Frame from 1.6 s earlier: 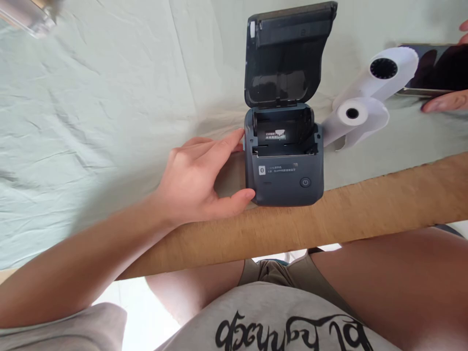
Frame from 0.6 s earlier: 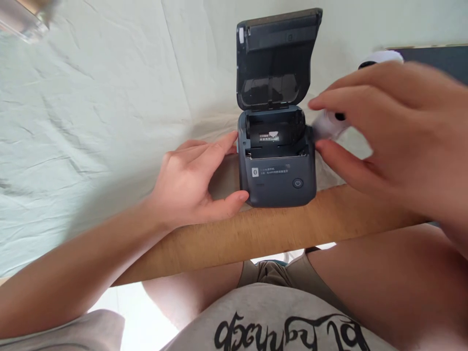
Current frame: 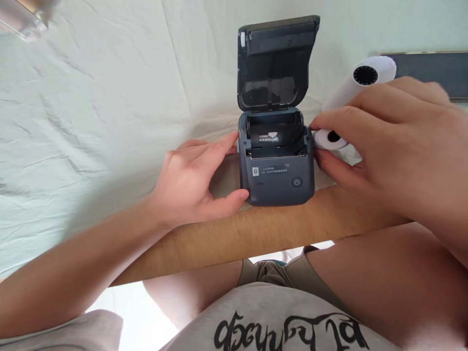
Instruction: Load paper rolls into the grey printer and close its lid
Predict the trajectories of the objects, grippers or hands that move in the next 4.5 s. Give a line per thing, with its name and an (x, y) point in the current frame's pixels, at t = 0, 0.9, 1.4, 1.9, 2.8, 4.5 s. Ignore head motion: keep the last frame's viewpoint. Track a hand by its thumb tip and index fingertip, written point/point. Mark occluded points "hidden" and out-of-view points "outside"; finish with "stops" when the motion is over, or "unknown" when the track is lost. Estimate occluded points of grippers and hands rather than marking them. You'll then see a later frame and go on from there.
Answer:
white paper roll with narrow core: (331, 138) (294, 137) (275, 136) (277, 150) stops
left hand: (238, 195)/(254, 134) (237, 198)/(252, 137) (246, 195)/(248, 131) (248, 219)/(264, 167) (249, 224)/(268, 162) (259, 204)/(246, 136)

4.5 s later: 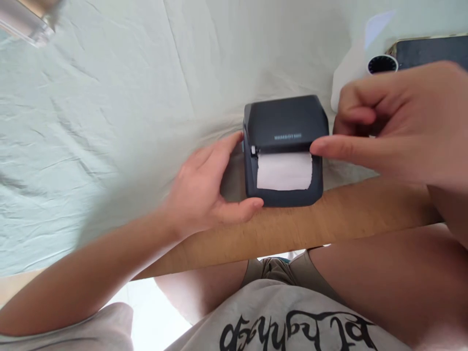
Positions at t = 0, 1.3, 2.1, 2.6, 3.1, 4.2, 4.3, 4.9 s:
white paper roll with narrow core: (284, 171) hidden (356, 130) stops
white paper roll with wide core: (362, 70) (362, 70) hidden hidden (379, 83) (370, 83) (369, 83) (357, 101)
left hand: (264, 205)/(250, 135) (245, 212)/(255, 136) stops

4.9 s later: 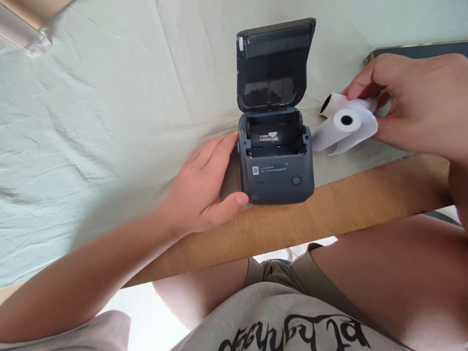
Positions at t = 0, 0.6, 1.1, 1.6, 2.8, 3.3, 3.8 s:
white paper roll with wide core: (344, 104) (317, 111) (284, 119) (272, 134) (271, 150) (278, 155) (278, 155)
left hand: (243, 210)/(249, 137) (242, 210)/(250, 137) (241, 208)/(253, 136) (243, 208)/(253, 138) (242, 211)/(258, 134) (258, 236)/(270, 174) (254, 238)/(269, 169)

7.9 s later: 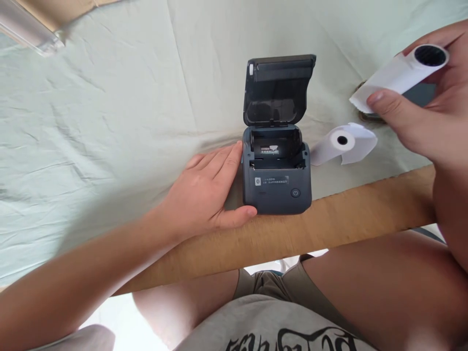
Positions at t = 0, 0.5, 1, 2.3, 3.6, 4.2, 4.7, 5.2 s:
white paper roll with narrow core: (339, 146) (339, 146) (330, 145) (330, 145) hidden (269, 142) (272, 162) (271, 168)
left hand: (257, 220)/(245, 145) (256, 215)/(246, 143) (259, 218)/(245, 143) (260, 212)/(248, 140) (256, 210)/(247, 141) (246, 214)/(247, 142) (251, 218)/(269, 169) (252, 213)/(260, 191)

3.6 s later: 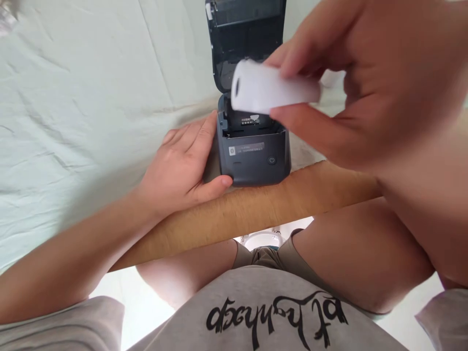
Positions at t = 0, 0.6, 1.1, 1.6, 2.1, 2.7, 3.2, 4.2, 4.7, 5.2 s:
grey label printer with hinged lid: (254, 128) (254, 128) (254, 128) (256, 132) (257, 135) (259, 129) (264, 128) (262, 130) (254, 143) (261, 147)
white paper roll with narrow core: hidden (250, 113) (252, 134) (254, 142) (254, 142) (258, 148) (266, 144) (263, 152) (253, 163) (264, 168)
left hand: (233, 183)/(228, 116) (225, 189)/(225, 114) (232, 193)/(247, 141) (239, 191)/(242, 166) (241, 195)/(245, 131) (237, 186)/(239, 116) (235, 181)/(240, 109) (245, 189)/(239, 115) (235, 196)/(222, 107) (245, 201)/(235, 119)

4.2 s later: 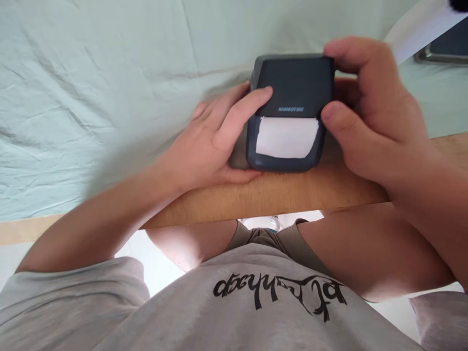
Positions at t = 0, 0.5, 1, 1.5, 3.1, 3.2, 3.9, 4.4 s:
grey label printer with hinged lid: (290, 113) (278, 127) (286, 132) (285, 130) (292, 115) stops
white paper roll with narrow core: (287, 137) (274, 148) (285, 155) (283, 153) outside outside (371, 103) (367, 96)
left hand: (258, 173)/(270, 92) (249, 178)/(254, 80) (260, 185)/(268, 96) (257, 179)/(260, 105) (253, 154)/(262, 97) (254, 159)/(261, 97) (275, 167)/(261, 78) (259, 161)/(253, 71)
right hand: (336, 97)/(313, 61) (327, 125)/(302, 63) (324, 132)/(304, 69) (321, 133)/(308, 43) outside (382, 17)/(380, 7) (335, 124)/(352, 97) (328, 121)/(351, 91)

